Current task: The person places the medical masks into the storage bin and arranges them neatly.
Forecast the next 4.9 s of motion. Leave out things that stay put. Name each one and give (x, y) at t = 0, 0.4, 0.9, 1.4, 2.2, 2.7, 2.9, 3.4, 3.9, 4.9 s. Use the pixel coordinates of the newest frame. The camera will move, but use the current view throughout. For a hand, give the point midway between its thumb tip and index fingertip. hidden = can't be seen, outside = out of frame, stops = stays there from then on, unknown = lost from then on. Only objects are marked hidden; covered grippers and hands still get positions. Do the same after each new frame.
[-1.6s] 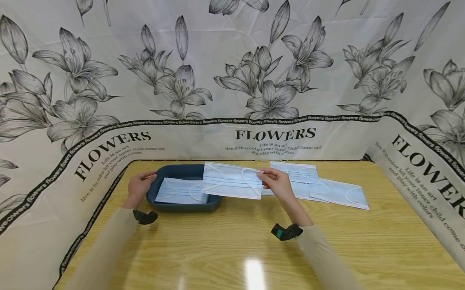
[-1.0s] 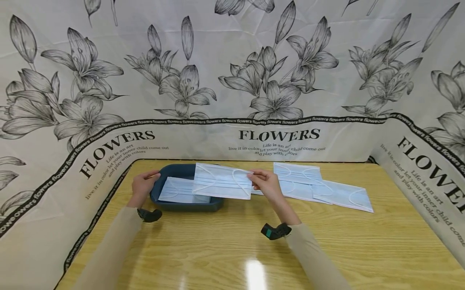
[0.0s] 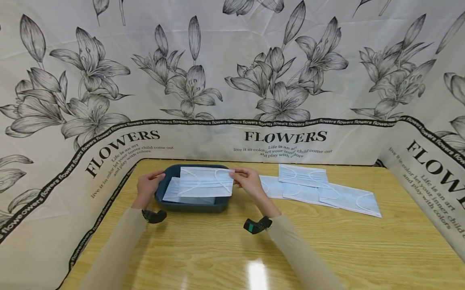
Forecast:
light blue medical mask: (206, 182) (198, 183) (190, 185) (188, 185) (187, 189) stops
right hand: (237, 171) (229, 170) (221, 173) (217, 172) (214, 176) stops

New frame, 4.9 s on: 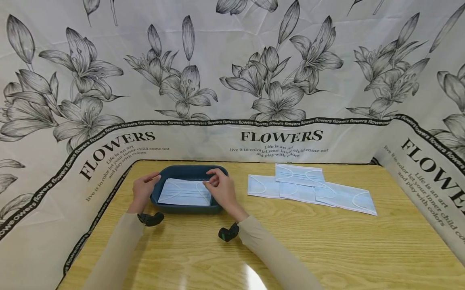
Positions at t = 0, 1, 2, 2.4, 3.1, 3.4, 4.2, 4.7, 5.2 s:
right hand: (213, 177) (225, 182) (258, 183) (274, 184) (303, 181) (315, 178) (336, 173) (334, 168) (328, 167)

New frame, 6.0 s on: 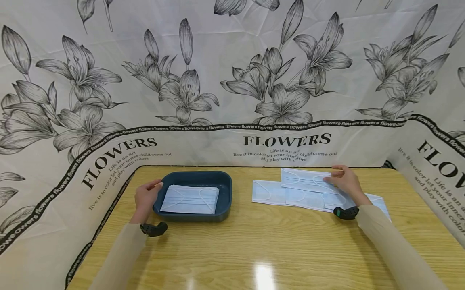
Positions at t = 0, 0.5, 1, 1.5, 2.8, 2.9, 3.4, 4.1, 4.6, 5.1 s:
light blue medical mask: (307, 180) (307, 180) (308, 180) (307, 180) (308, 180) (307, 180) (302, 184) (281, 189) (267, 189) (249, 191)
right hand: (335, 172) (334, 174) (336, 173) (336, 171) (341, 172) (341, 172) (335, 177) (314, 180) (302, 180) (284, 180)

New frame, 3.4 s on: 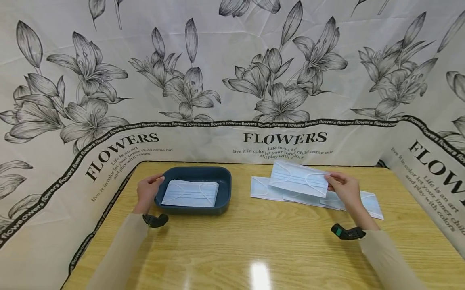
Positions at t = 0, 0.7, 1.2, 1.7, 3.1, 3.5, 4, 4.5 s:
light blue medical mask: (299, 179) (280, 183) (266, 182) (249, 184) (196, 187) (192, 188) (189, 188) (186, 190)
right hand: (331, 174) (311, 176) (299, 176) (282, 176) (228, 175) (222, 175) (217, 175) (213, 176)

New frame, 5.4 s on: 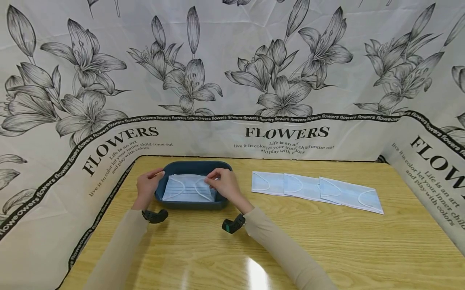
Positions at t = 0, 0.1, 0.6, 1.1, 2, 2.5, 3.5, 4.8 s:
right hand: (213, 179) (213, 179) (213, 180) (214, 180) (214, 187) (227, 185) (281, 193) (362, 192)

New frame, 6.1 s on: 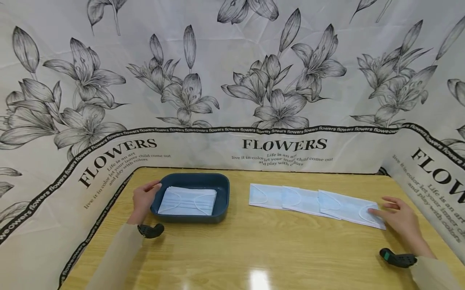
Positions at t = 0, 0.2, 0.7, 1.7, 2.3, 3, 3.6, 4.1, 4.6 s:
light blue medical mask: (350, 209) (350, 209) (350, 209) (350, 209) (349, 211) (350, 207) (351, 202) (349, 198) (341, 195)
right hand: (382, 203) (383, 202) (380, 203) (376, 206) (379, 207) (385, 200) (385, 195) (385, 190) (375, 185)

